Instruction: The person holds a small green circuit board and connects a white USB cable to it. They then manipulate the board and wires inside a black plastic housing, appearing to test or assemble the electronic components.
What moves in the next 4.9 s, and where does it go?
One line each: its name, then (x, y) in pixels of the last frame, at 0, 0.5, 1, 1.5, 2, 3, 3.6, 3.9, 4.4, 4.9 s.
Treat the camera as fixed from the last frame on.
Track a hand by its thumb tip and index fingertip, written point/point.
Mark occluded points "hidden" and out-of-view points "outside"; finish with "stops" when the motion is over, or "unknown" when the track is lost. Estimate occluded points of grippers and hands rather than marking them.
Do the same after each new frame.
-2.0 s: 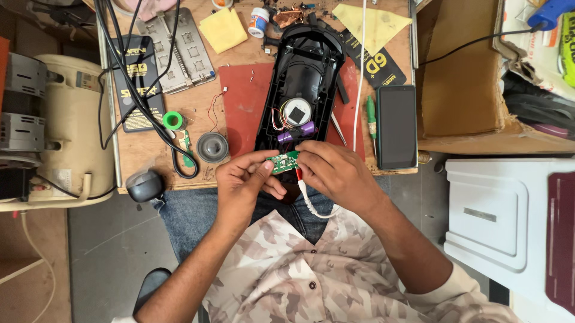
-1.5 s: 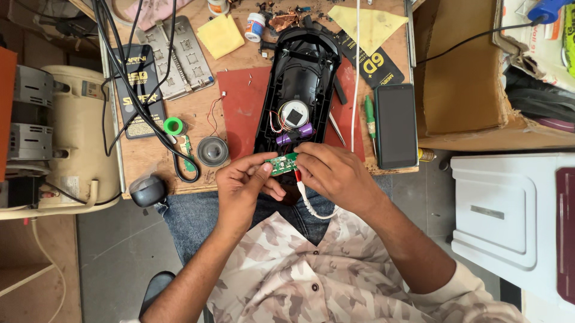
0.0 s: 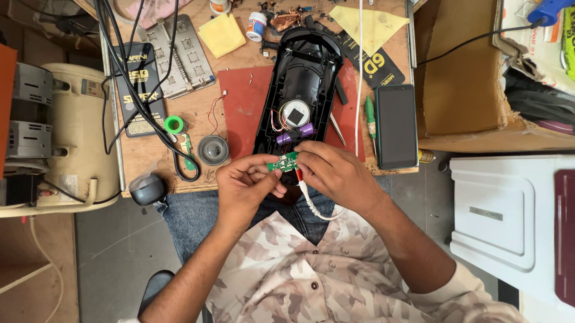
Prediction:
white USB cable with red plug: (310, 201) (309, 202) (310, 201) (310, 202) (310, 203) (311, 202) (309, 202) (311, 203) (320, 204) (322, 204)
left hand: (278, 172)/(279, 159) (278, 172)/(279, 160) (278, 172)/(279, 159) (278, 174)/(279, 160) (278, 178)/(278, 160) (279, 177)/(279, 160) (279, 177)/(279, 160) (279, 177)/(280, 161) (282, 180)/(282, 164) (285, 182)/(286, 164)

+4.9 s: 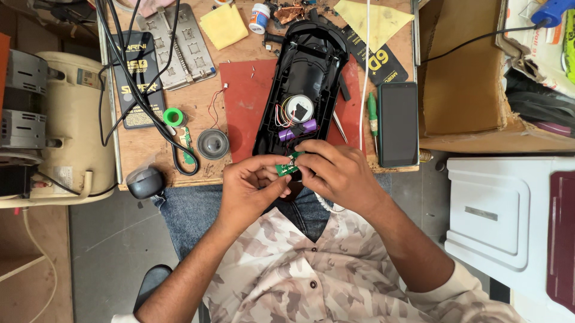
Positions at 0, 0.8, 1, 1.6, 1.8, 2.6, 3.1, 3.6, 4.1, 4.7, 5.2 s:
small green circuit board: (288, 165) (288, 165) (288, 162) (294, 156) (295, 155) (330, 123) (344, 121) (339, 129) (332, 131) (323, 133) (323, 133)
white USB cable with red plug: (324, 203) (325, 203) (325, 202) (327, 197) (328, 196) (375, 149) (384, 144) (380, 152) (374, 155) (368, 160) (367, 159)
left hand: (287, 179)/(288, 161) (287, 178)/(289, 157) (287, 176)/(286, 147) (288, 176)/(282, 141) (287, 174)/(282, 141) (284, 168)/(270, 166) (282, 168)/(277, 165) (283, 168)/(279, 165) (299, 178)/(302, 148) (301, 191)/(316, 145) (301, 191)/(316, 144)
right hand: (303, 169)/(303, 161) (301, 169)/(302, 157) (302, 166)/(303, 154) (306, 159)/(309, 150) (308, 158)/(309, 149) (340, 128)/(324, 127) (348, 126)/(336, 131) (343, 131)/(329, 137) (340, 132)/(324, 134) (331, 135)/(318, 136) (331, 136)/(318, 135)

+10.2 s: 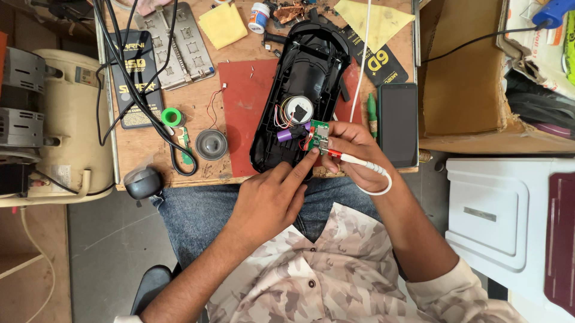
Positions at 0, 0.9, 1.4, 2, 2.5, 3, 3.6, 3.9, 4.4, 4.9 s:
small green circuit board: (318, 137) (315, 137) (316, 137) (316, 138) (314, 138) (323, 137) (317, 148) (317, 144) (310, 138) (307, 134)
white USB cable with red plug: (364, 163) (362, 164) (362, 164) (361, 164) (362, 161) (370, 158) (364, 171) (363, 173) (354, 172) (345, 173)
thin speaker wires with white connector: (280, 115) (280, 115) (280, 115) (280, 115) (280, 115) (280, 115) (295, 123) (293, 117) (294, 124) (292, 124)
left hand: (304, 189)/(313, 149) (303, 189)/(313, 148) (303, 189)/(313, 148) (303, 187)/(313, 148) (297, 184)/(308, 150) (286, 181)/(291, 171) (298, 134)/(294, 112) (288, 120)/(287, 113) (293, 126)/(292, 125) (291, 127)/(288, 125)

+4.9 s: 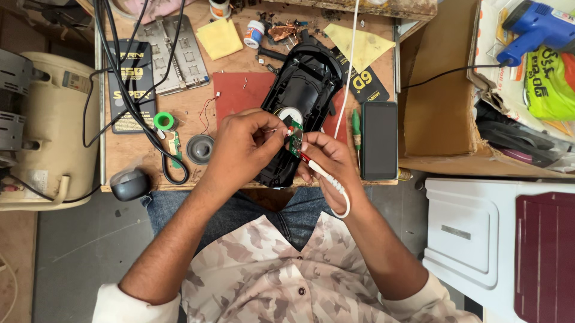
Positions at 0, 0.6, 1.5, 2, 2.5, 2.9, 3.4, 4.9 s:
small green circuit board: (295, 140) (293, 139) (292, 140) (293, 140) (292, 141) (292, 141) (292, 147) (289, 151)
white USB cable with red plug: (329, 178) (316, 186) (309, 192) (323, 182) (322, 183) (322, 183) (325, 187) (314, 194)
thin speaker wires with white connector: (280, 131) (280, 130) (284, 134) (282, 133) (282, 133) (281, 133) (281, 137) (282, 145)
right hand: (303, 142)/(294, 146) (298, 146)/(294, 149) (299, 144)/(295, 132) (298, 148)/(294, 125) (298, 153)/(293, 142) (302, 146)/(295, 132) (299, 148)/(292, 135) (292, 149)/(286, 138)

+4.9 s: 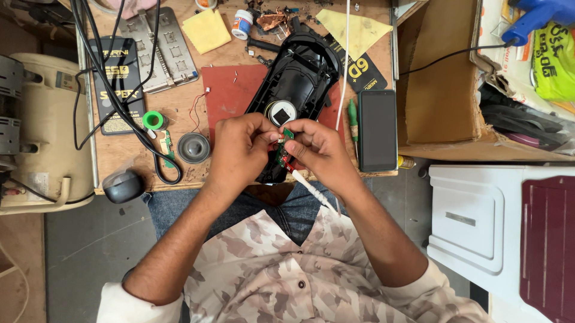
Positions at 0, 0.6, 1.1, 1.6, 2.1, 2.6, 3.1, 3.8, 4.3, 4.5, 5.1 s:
small green circuit board: (286, 145) (286, 146) (287, 146) (287, 147) (287, 148) (286, 146) (297, 143) (290, 153) (291, 149) stops
thin speaker wires with white connector: (278, 140) (278, 140) (279, 140) (279, 141) (279, 143) (271, 121) (265, 113) stops
left hand: (270, 133)/(275, 134) (272, 133)/(278, 133) (276, 132)/(278, 133) (274, 133)/(277, 132) (274, 135)/(277, 135) (270, 124)/(270, 119) (287, 147)/(284, 135) (269, 148)/(275, 146) (273, 144)/(281, 140) (275, 148)/(283, 144) (273, 146)/(282, 139)

